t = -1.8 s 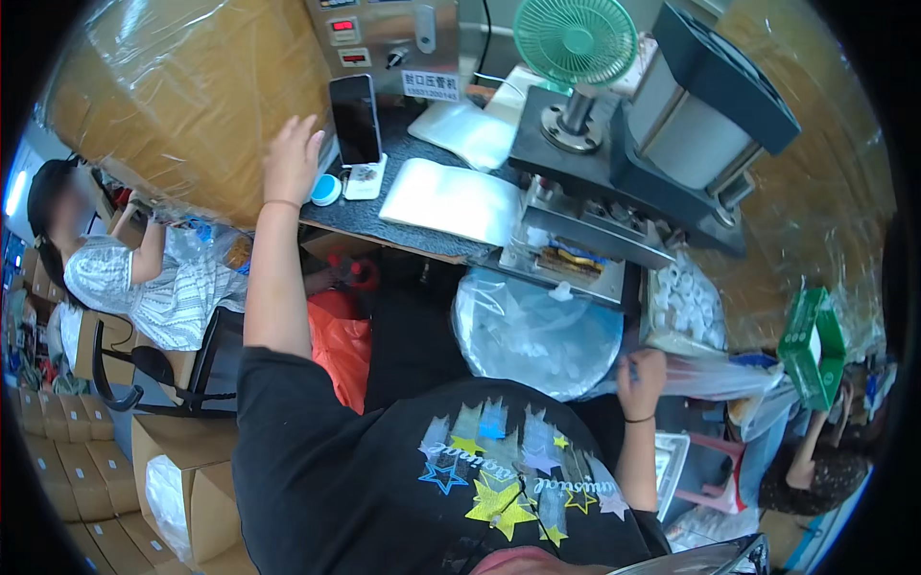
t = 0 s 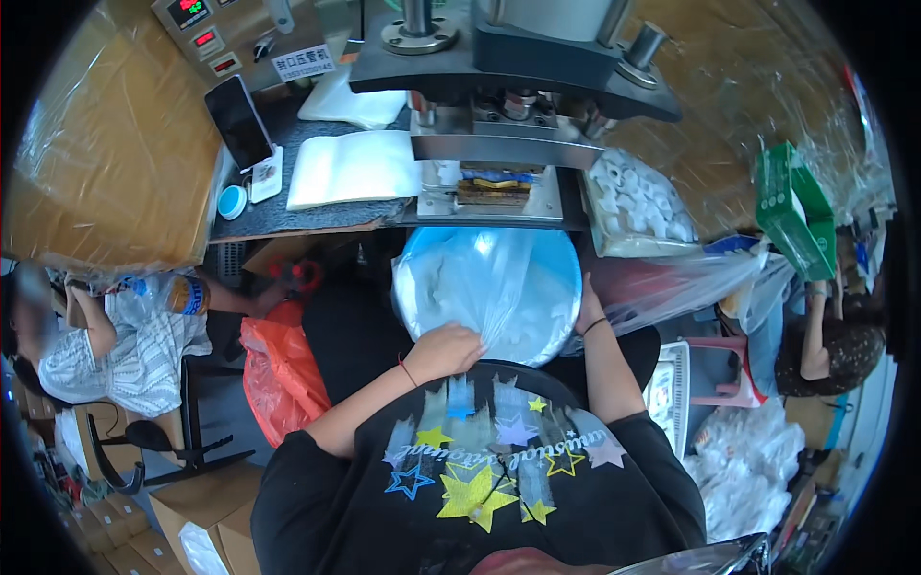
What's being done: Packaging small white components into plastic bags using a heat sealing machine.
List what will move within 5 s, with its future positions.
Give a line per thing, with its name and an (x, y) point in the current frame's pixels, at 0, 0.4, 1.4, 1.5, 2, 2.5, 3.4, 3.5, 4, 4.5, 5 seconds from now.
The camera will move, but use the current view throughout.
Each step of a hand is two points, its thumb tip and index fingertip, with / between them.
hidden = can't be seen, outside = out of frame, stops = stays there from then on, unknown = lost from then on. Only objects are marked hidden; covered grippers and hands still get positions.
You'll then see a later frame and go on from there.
clear plastic bag filled with pouches: (482, 295) (489, 308) (509, 316) (497, 311) (498, 311) (498, 309) (495, 304) (491, 303) (491, 301) (499, 303) (484, 291)
left hand: (483, 353)/(470, 352) (513, 340)/(536, 323) (530, 335)/(532, 294) (532, 339)/(528, 289) (490, 326)/(483, 273) (492, 326)/(482, 272) (492, 328)/(498, 298) (489, 328)/(500, 304) (481, 324)/(469, 321) (491, 336)/(501, 317) (465, 303)/(463, 297)
right hand: (583, 277)/(572, 281) (585, 284)/(574, 282) (560, 333)/(567, 335) (528, 356)/(534, 355) (499, 312)/(503, 291) (513, 306)/(515, 301) (499, 325)/(494, 313) (498, 334)/(493, 327) (511, 289)/(510, 293) (487, 340)/(487, 336) (478, 311)/(477, 301)

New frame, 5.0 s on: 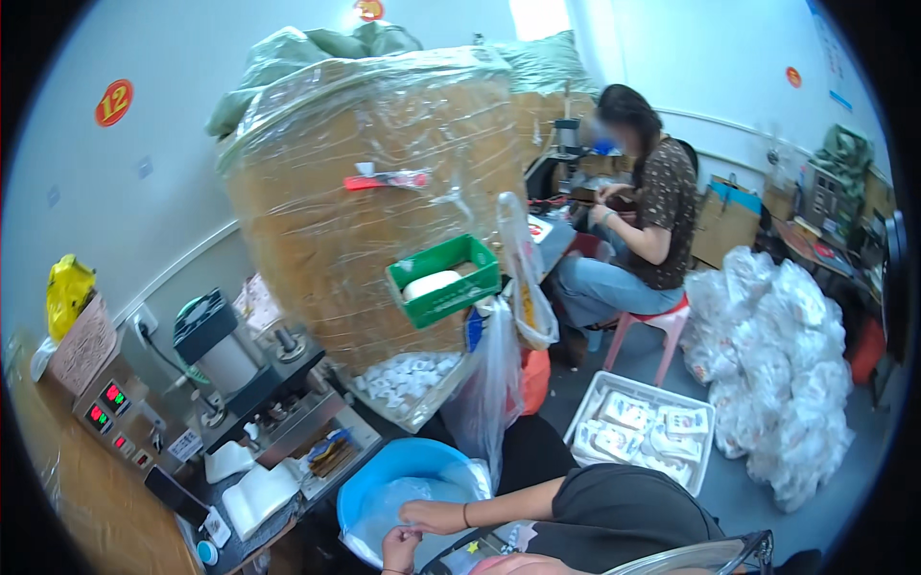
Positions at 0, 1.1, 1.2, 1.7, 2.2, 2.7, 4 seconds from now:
clear plastic bag filled with pouches: (403, 515) outside outside hidden hidden hidden hidden
blue plastic basin: (410, 496) hidden hidden (411, 477) (406, 484) (417, 495) (404, 506)
clear plastic liner bag: hidden hidden hidden hidden (403, 553) (427, 550) (370, 529)
left hand: (415, 532)/(412, 530) outside unknown
right hand: (409, 528)/(404, 524) (448, 436)/(443, 433) (448, 441)/(442, 429) (451, 437)/(453, 420) (461, 475)/(466, 464) (460, 470)/(468, 464) (395, 515)/(393, 529)

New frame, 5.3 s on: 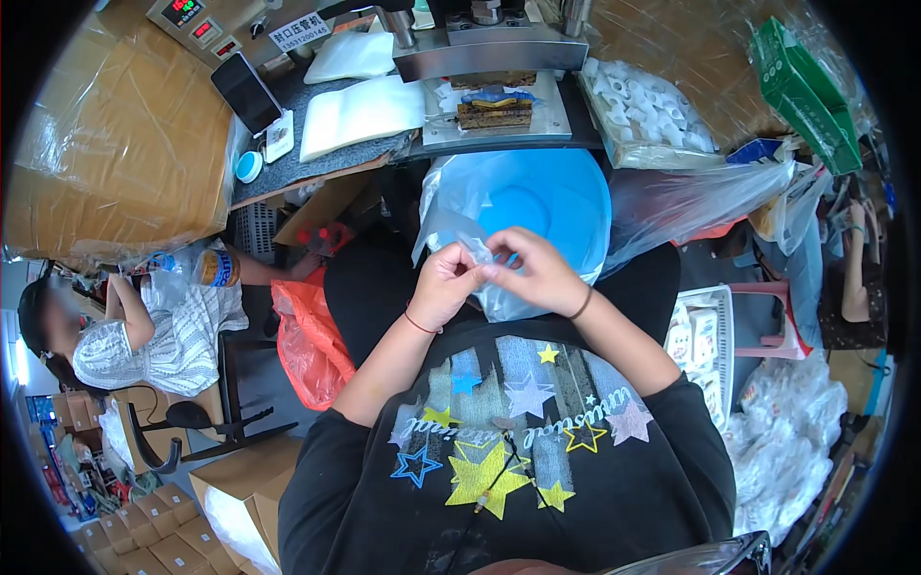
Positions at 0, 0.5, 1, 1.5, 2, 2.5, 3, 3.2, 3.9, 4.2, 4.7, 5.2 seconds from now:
clear plastic liner bag: (463, 237) (506, 228) (512, 222) (515, 237) (511, 245) (523, 237) (517, 217) stops
stack of flat translucent pouches: (363, 115) (363, 115) (363, 115) (363, 115) (363, 115) (363, 115) (370, 121) (373, 120) (352, 189) (487, 290) (527, 324) (538, 306)
left hand: (488, 266)/(472, 272) (406, 232)/(409, 226) (396, 225)/(405, 213) (447, 192)/(444, 178) (458, 316)/(448, 285) (438, 259)/(440, 246) (338, 121)/(302, 104) (346, 125)/(301, 106) (329, 202)/(304, 184) (448, 314)/(419, 247) (499, 330)/(501, 279) (481, 316)/(491, 260)
right hand: (494, 261)/(497, 255) (588, 207)/(585, 191) (634, 205)/(627, 194) (617, 203)/(626, 185) (582, 302)/(593, 301) (571, 287)/(572, 271) (574, 300)/(580, 293) (575, 299)/(579, 290) (562, 302)/(569, 290) (548, 262)/(518, 264) (544, 317)/(526, 295) (634, 275)/(618, 288)

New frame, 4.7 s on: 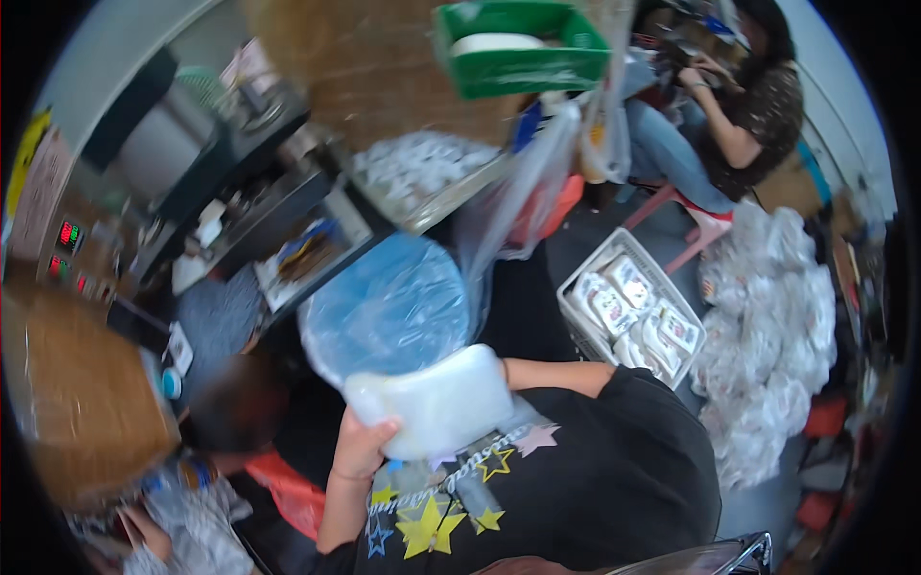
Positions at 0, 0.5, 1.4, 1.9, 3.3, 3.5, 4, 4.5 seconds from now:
stack of flat translucent pouches: (429, 402) (424, 391) (386, 391) (196, 342) (227, 286) (227, 289) (222, 305) (211, 297)
left hand: (398, 424)/(387, 381) (376, 423)/(367, 373) (351, 428)/(341, 384) (193, 352)/(171, 337) (242, 274)/(219, 264) (242, 281)/(218, 269) (273, 334)/(244, 313) (277, 346)/(287, 345)
right hand: (436, 390)/(414, 382) (469, 323)/(467, 338) (601, 117)/(602, 126) (507, 318)/(505, 317) (497, 264)/(495, 254) (499, 253)/(499, 238) (423, 188)/(420, 179) (422, 190)/(414, 177)

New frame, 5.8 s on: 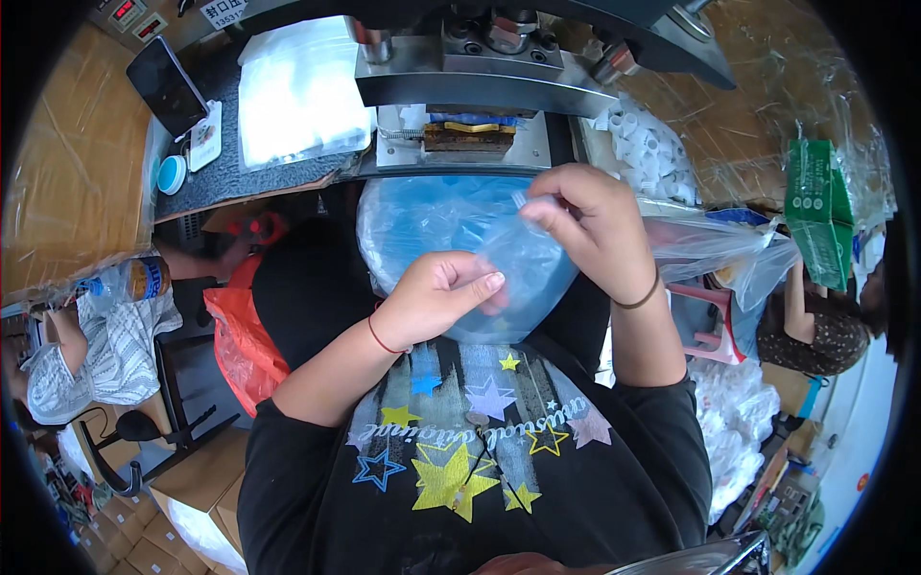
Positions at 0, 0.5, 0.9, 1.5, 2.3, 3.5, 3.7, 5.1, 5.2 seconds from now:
clear plastic pouch: (515, 273) (483, 219) (474, 208) (474, 208) hidden hidden hidden hidden hidden
small white plastic spout: (521, 201) (484, 131) (482, 136) (477, 146) hidden hidden hidden hidden hidden
left hand: (499, 276)/(503, 289) (474, 236)/(484, 225) (400, 156)/(387, 143) (442, 240)/(442, 245) (444, 184)/(445, 177) (506, 278)/(518, 282) (499, 273)/(511, 271) (490, 264)/(501, 274) (502, 280)/(514, 289)
right hand: (548, 197)/(551, 194) (607, 179)/(609, 176) (614, 193)/(611, 187) (529, 191)/(532, 175) (625, 171)/(623, 155) (554, 207)/(544, 202) (596, 172)/(587, 150) (549, 193)/(538, 186) (556, 203)/(542, 194)

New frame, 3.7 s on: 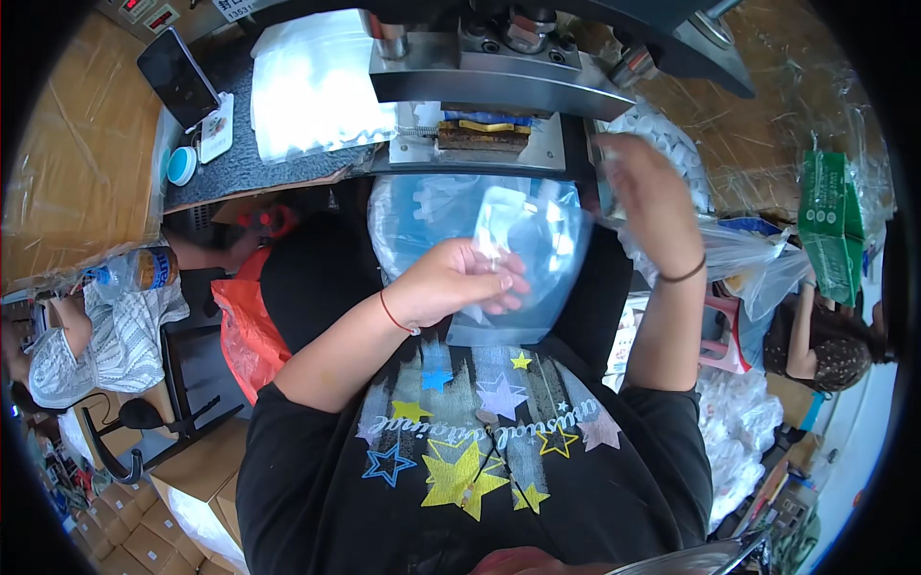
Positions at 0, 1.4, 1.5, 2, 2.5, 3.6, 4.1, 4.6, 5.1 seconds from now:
clear plastic pouch: hidden (526, 275) (529, 275) (488, 218) (488, 221) hidden hidden hidden hidden
clear plastic pouch: hidden hidden hidden hidden (352, 156) (529, 265) (483, 213) (483, 213) hidden
clear plastic pouch: hidden hidden hidden hidden hidden hidden hidden (417, 196) (524, 272)
left hand: (511, 276)/(523, 274) (503, 266)/(513, 276) (514, 283)/(526, 292) (473, 197)/(481, 185) (350, 177)/(357, 160) (513, 271)/(520, 280) (406, 140)/(383, 118) (400, 209)/(401, 212) (513, 277)/(525, 282)
right hand: (611, 177)/(602, 154) (564, 197)/(553, 190) (570, 208)/(557, 197) (630, 168)/(626, 145) (649, 168)/(650, 152) (589, 185)/(583, 169) (638, 182)/(636, 165) (542, 208)/(540, 198) (553, 200)/(545, 185)

